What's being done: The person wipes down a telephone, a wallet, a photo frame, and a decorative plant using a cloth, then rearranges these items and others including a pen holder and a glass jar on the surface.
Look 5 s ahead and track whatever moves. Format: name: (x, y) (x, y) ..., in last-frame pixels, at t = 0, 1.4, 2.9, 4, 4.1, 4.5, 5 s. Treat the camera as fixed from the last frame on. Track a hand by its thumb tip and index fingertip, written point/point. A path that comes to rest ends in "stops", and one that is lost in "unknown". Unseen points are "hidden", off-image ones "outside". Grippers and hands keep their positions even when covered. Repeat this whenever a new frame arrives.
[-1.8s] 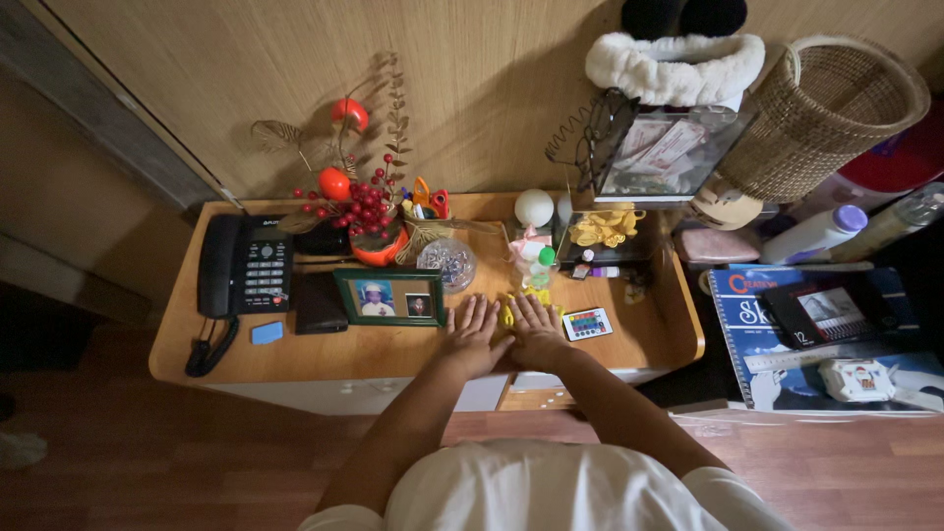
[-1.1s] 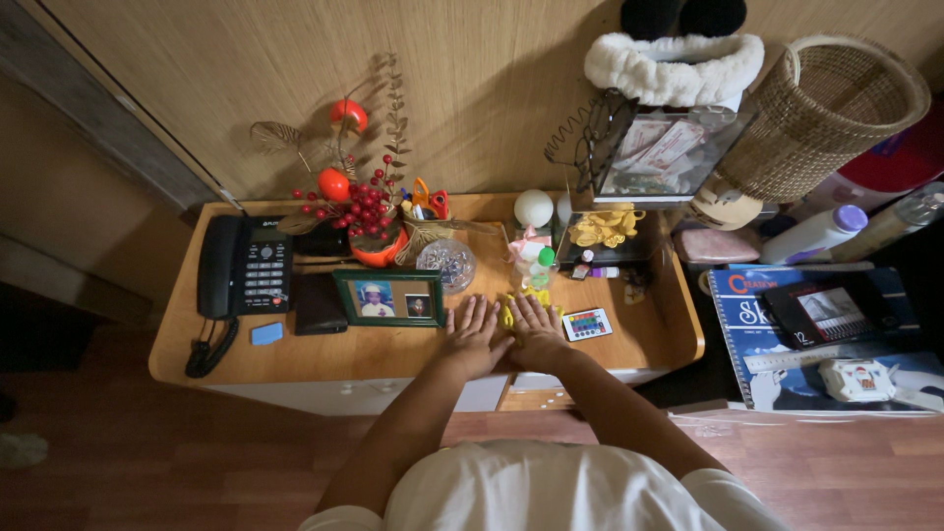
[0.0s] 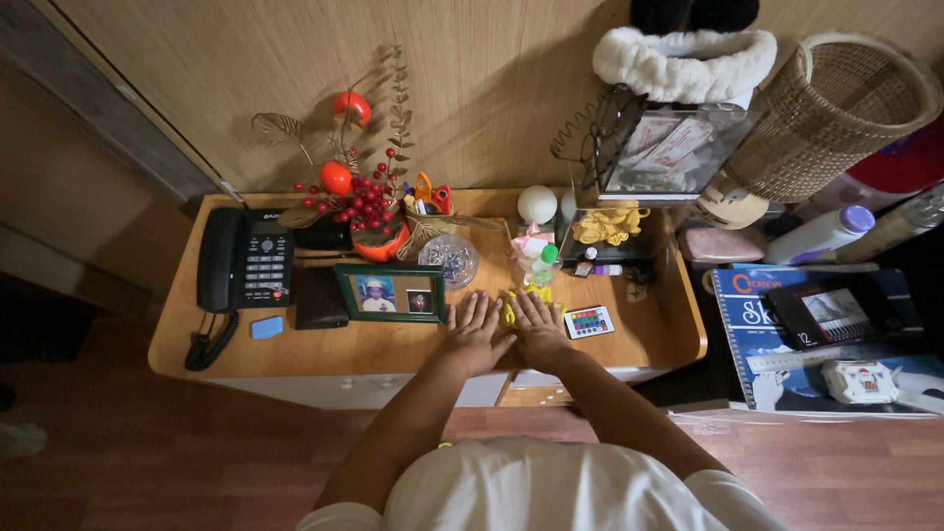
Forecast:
yellow cloth: (527, 301) (511, 322) (524, 289) (521, 298) (521, 299) (510, 315) (471, 331)
clear bottle with green cap: (543, 267) (543, 267) (646, 302) (670, 288) (667, 291) (662, 289) (656, 286)
left hand: (514, 336)/(497, 299) (502, 310)/(487, 282) (567, 345)/(562, 299) (562, 345)/(553, 304) (556, 343)/(552, 307) (536, 360)/(535, 331) (506, 377)/(498, 346)
right hand: (518, 337)/(512, 298) (541, 311)/(543, 305) (651, 304)/(662, 282) (684, 284)/(709, 246) (679, 285)/(709, 239) (633, 288)/(664, 254) (515, 367)/(514, 324)

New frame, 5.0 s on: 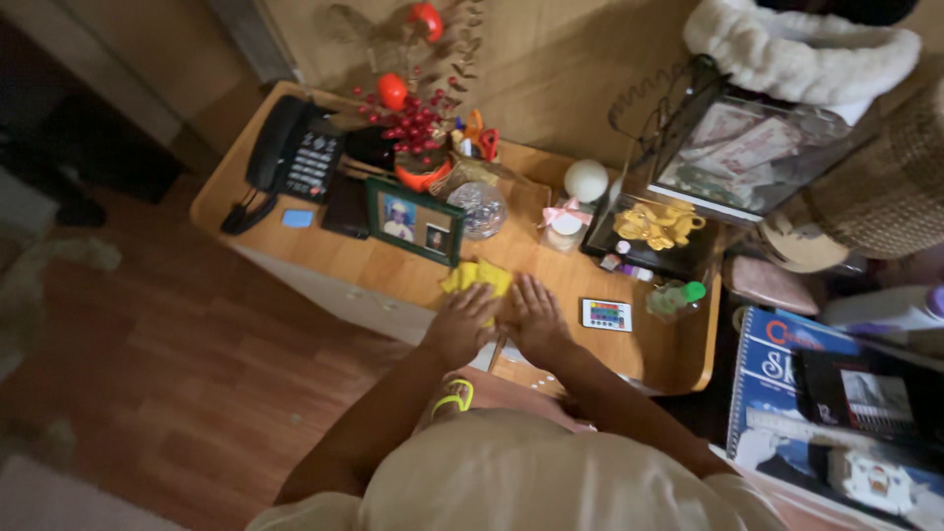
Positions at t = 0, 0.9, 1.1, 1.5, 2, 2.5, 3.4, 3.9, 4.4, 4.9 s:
yellow cloth: (476, 280) (335, 252) (283, 244) (359, 245) (346, 261) (346, 261) (346, 261) (346, 261) (343, 260) (279, 229)
green photo frame: (415, 224) (415, 224) (415, 224) (436, 220) (425, 225) (432, 257) (588, 272) (587, 263) (587, 260) (557, 244)
small blue block: (298, 218) (298, 218) (298, 218) (298, 218) (304, 217) (307, 212) (507, 271) (497, 266) (488, 269) (488, 269)
left hand: (491, 331)/(494, 301) (341, 281)/(343, 260) (287, 249)/(276, 226) (343, 249)/(337, 222) (297, 225)/(299, 210) (306, 216)/(300, 201) (502, 272)/(507, 261) (471, 275)/(480, 252) (368, 284)/(365, 259) (278, 210)/(264, 207)
right hand: (504, 326)/(518, 286) (464, 277)/(476, 252) (459, 246)/(474, 242) (467, 247)/(479, 243) (455, 252)/(465, 243) (468, 276)/(475, 267) (621, 305)/(636, 288) (619, 295)/(627, 284) (614, 282)/(635, 270) (436, 268)/(450, 250)

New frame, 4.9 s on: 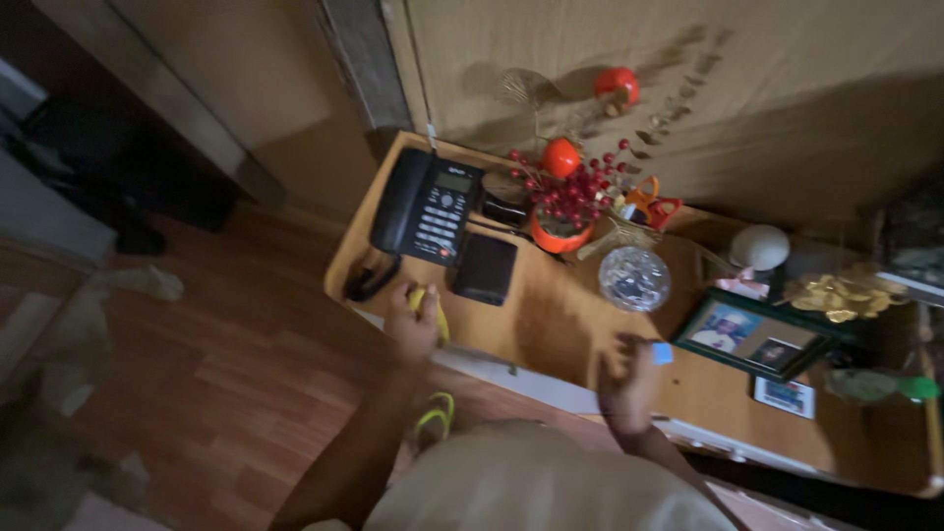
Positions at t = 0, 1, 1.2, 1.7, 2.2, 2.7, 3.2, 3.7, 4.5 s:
yellow cloth: (428, 307) (398, 273) (409, 276) (412, 274) (422, 268) stops
black wallet: (484, 268) (564, 304) stops
small metal clip: hidden (454, 256) (454, 256) (454, 256) (446, 254) (456, 252) (517, 274) (564, 271) (592, 242)
left hand: (432, 289)/(412, 283) (420, 292)/(411, 266) (431, 297)/(423, 270) (436, 304)/(429, 277) (440, 262)/(442, 250) (446, 251)/(447, 249) (515, 278)/(513, 267) (558, 276)/(557, 274) (531, 257)/(529, 254)
right hand: (603, 356)/(621, 339) (552, 339)/(590, 306) (529, 318)/(535, 292) (460, 282)/(466, 274) (470, 304)/(478, 289) (508, 273)/(511, 268) (528, 274)/(530, 271) (571, 279)/(576, 276) (586, 246)/(589, 245)

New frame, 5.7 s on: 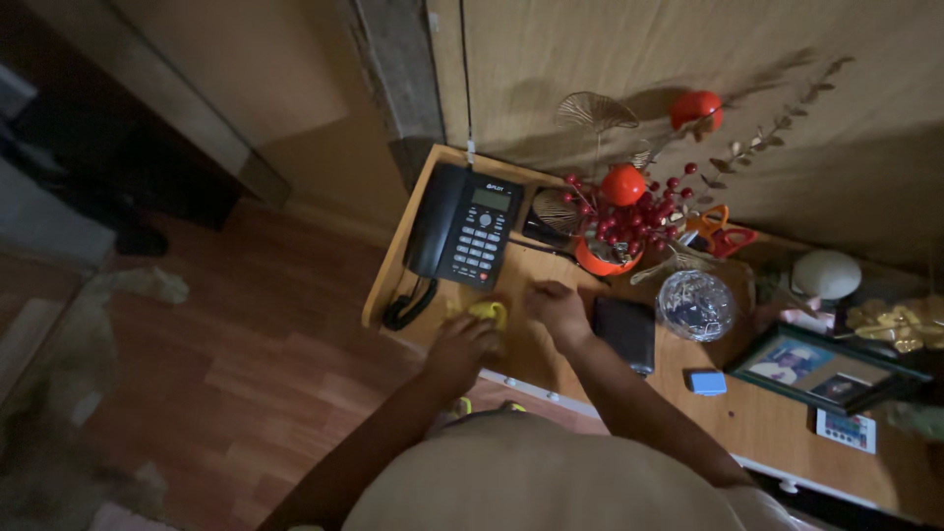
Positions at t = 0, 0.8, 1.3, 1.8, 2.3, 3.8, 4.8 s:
yellow cloth: (484, 314) (388, 274) (379, 210) (453, 166) (479, 205) (427, 225) (534, 180)
black corded telephone: (465, 226) (470, 228) (475, 231) (479, 252) (478, 231) (499, 217) (484, 251)
left hand: (484, 356)/(496, 350) (375, 262)/(385, 261) (383, 207)/(401, 200) (479, 159)/(481, 142) (503, 259)/(511, 239) (439, 285)/(462, 272) (530, 200)/(544, 175)
right hand: (530, 291)/(530, 287) (513, 230)/(492, 240) (519, 232)/(501, 237) (530, 249)/(514, 255) (552, 243)/(521, 265) (561, 219)/(528, 229) (559, 237)/(525, 261)

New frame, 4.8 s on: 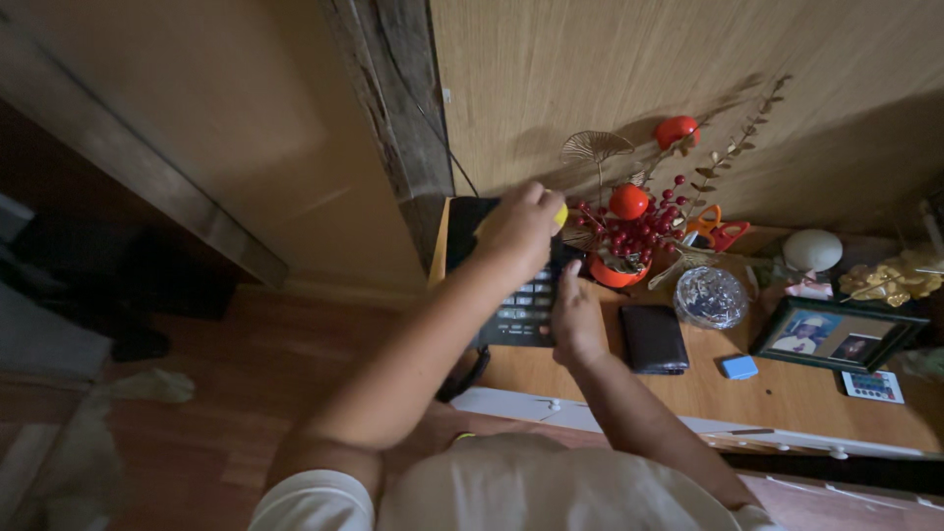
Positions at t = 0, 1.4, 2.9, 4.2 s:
yellow cloth: (558, 215) (436, 305) (490, 347) (489, 304)
black corded telephone: (512, 288) (539, 261) (612, 283) (586, 318)
left hand: (549, 234)/(559, 210) (442, 294)/(448, 265) (483, 269)/(476, 254) (491, 342)/(496, 317)
right hand: (577, 263)/(546, 291) (596, 250)/(569, 269) (679, 272)/(650, 290) (652, 302)/(627, 324)

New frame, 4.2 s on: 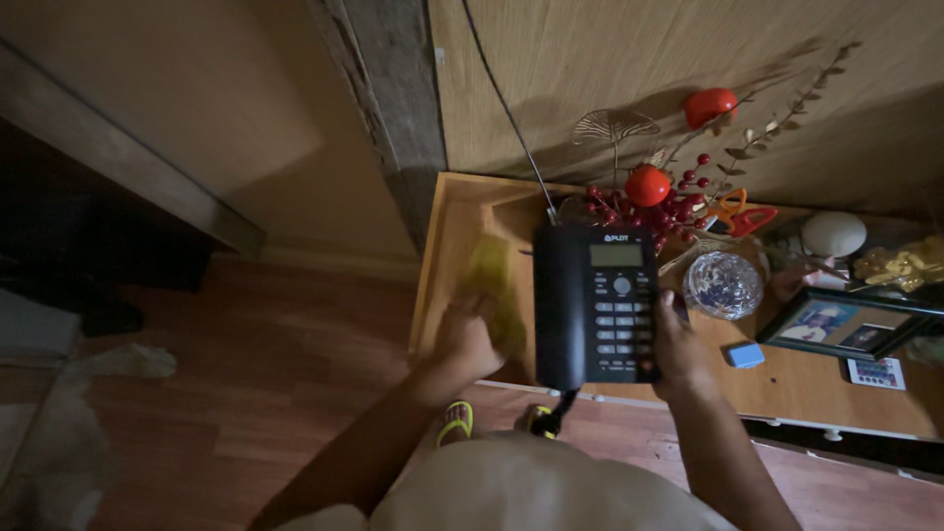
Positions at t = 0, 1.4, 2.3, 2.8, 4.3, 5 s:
yellow cloth: (491, 288) (441, 346) (509, 234) (461, 269) (475, 245) (395, 362)
black corded telephone: (596, 305) (564, 302) (630, 314) (619, 308) (585, 303) (530, 307)
left hand: (495, 332)/(500, 305) (465, 355)/(464, 326) (540, 258)/(528, 239) (492, 298)/(476, 263) (510, 275)/(475, 245) (376, 358)/(376, 344)
right hand: (669, 291)/(640, 312) (631, 280)/(604, 306) (707, 292)/(682, 318) (694, 290)/(666, 315) (655, 284)/(631, 310) (583, 287)/(558, 312)

